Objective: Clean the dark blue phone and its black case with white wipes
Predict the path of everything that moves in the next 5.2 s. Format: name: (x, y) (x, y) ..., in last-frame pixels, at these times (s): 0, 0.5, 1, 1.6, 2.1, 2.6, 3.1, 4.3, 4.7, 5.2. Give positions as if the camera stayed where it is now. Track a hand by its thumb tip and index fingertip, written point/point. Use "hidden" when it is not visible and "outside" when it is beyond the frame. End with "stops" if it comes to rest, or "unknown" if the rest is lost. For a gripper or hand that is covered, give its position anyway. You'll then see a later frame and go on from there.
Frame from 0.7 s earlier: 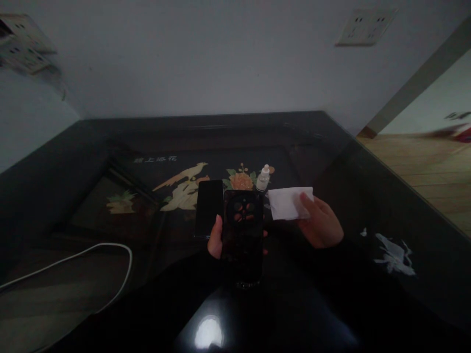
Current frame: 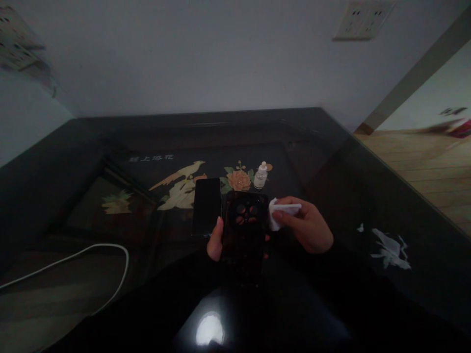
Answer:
black phone case: (244, 236) (243, 238) (239, 240) (240, 242) (241, 244) (238, 239) (242, 238) (247, 219) (247, 224) (239, 182)
white wipe: (282, 211) (278, 223) (259, 242) (266, 237) (254, 238) (302, 213) (290, 215) (297, 210) stops
left hand: (222, 215)/(255, 213) (223, 220)/(248, 211) (229, 220)/(249, 212) (226, 226)/(248, 217) (225, 218)/(246, 210) (219, 211)/(250, 208) (222, 211)/(250, 208) (261, 196)/(242, 176) (259, 192)/(239, 174) (213, 201)/(199, 187)
right hand: (273, 214)/(274, 212) (272, 224)/(262, 223) (261, 238)/(247, 236) (269, 236)/(250, 237) (262, 235)/(240, 233) (300, 214)/(287, 207) (287, 218)/(279, 214) (313, 217)/(293, 213) (310, 219)/(290, 215) (308, 219)/(290, 214)

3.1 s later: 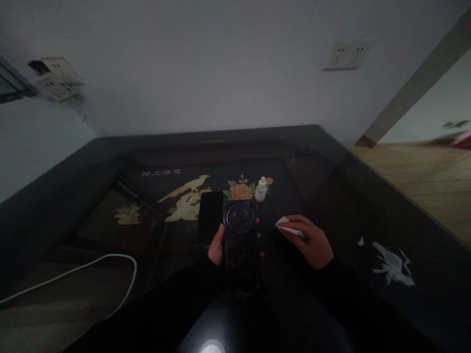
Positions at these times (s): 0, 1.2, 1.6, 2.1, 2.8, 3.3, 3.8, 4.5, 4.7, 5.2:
black phone case: (241, 246) (248, 231) (249, 236) (240, 195) stops
dark blue phone: (210, 218) (210, 218) (210, 218) (213, 220) (212, 210) (242, 237) (242, 239) (243, 240) (242, 238) (241, 234)
white wipe: (288, 227) (297, 223) (296, 226) (296, 226) (297, 226) (304, 210) (234, 244) (237, 232) (239, 229) (233, 251)
left hand: (225, 222)/(250, 219) (262, 208)/(244, 189) (260, 205)/(241, 188) (216, 214)/(204, 200) (213, 207)/(208, 194) (226, 225)/(244, 214) unknown
right hand: (286, 230)/(278, 226) (312, 230)/(293, 226) (309, 232)/(290, 228) (308, 231)/(291, 227) (309, 233)/(292, 228) (309, 215)/(297, 201) (242, 252)/(224, 240) (243, 250)/(228, 233) (242, 250)/(226, 234) (239, 271)/(221, 255)

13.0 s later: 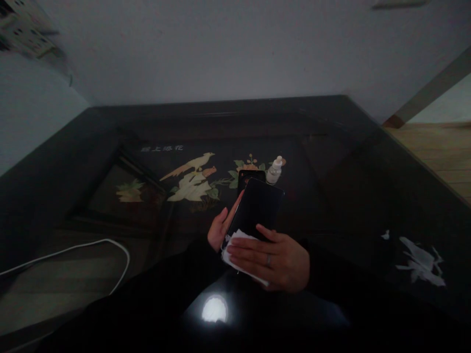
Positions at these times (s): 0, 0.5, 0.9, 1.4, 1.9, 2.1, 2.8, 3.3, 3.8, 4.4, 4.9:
dark blue phone: (254, 220) (252, 222) (251, 225) (249, 228) (249, 236) (245, 228) (246, 220) (252, 225) (251, 233) (242, 213) (244, 217)
white wipe: (242, 255) (255, 218) (252, 215) (281, 198) (275, 200) (273, 203) (248, 268) (255, 225) (266, 198) (256, 256) (253, 257)
right hand: (257, 267)/(237, 245) (262, 243)/(244, 226) (259, 236)/(240, 219) (289, 210)/(271, 191) (283, 213)/(265, 194) (280, 226)/(261, 209) (269, 289)/(241, 263) (264, 249)/(245, 230) (270, 217)/(253, 200) (268, 291)/(243, 262) (266, 275)/(243, 254)

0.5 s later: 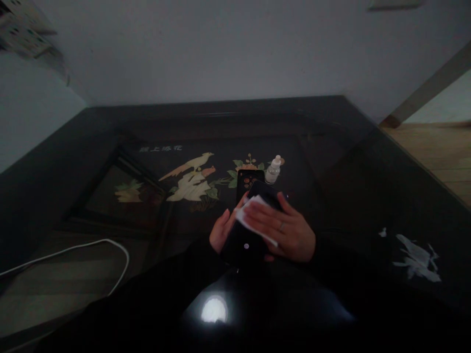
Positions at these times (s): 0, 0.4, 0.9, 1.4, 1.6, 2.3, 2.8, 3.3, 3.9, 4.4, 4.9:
dark blue phone: (252, 222) (250, 224) (248, 227) (249, 235) (244, 227) (245, 219) (251, 224) (251, 232) (241, 213) (244, 216) (247, 219)
white wipe: (255, 217) (251, 214) (279, 197) (274, 199) (272, 202) (248, 267) (254, 224) (265, 198) (256, 254) (252, 255) (248, 252)
right hand: (261, 242)/(243, 225) (258, 235)/(239, 218) (288, 209)/(270, 190) (282, 211)/(264, 193) (279, 225)/(260, 208) (269, 287)/(240, 262) (263, 248)/(244, 229) (269, 216)/(253, 199) (267, 289)/(242, 261) (265, 273)/(243, 252) (262, 267)/(241, 245)

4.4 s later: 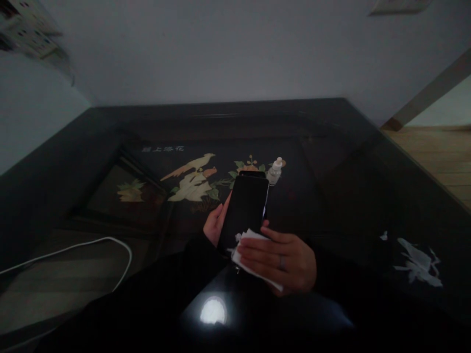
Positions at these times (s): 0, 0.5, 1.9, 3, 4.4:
white wipe: (252, 256) (248, 252) (290, 187) (285, 193) (242, 234)
left hand: (225, 205)/(240, 192) (228, 207)/(240, 191) (227, 209)/(237, 190) (236, 222)/(226, 188) unknown
right hand: (266, 274)/(243, 253) (263, 267)/(242, 246) (298, 189)/(283, 177) (294, 190)/(281, 198) (250, 249)/(233, 232)

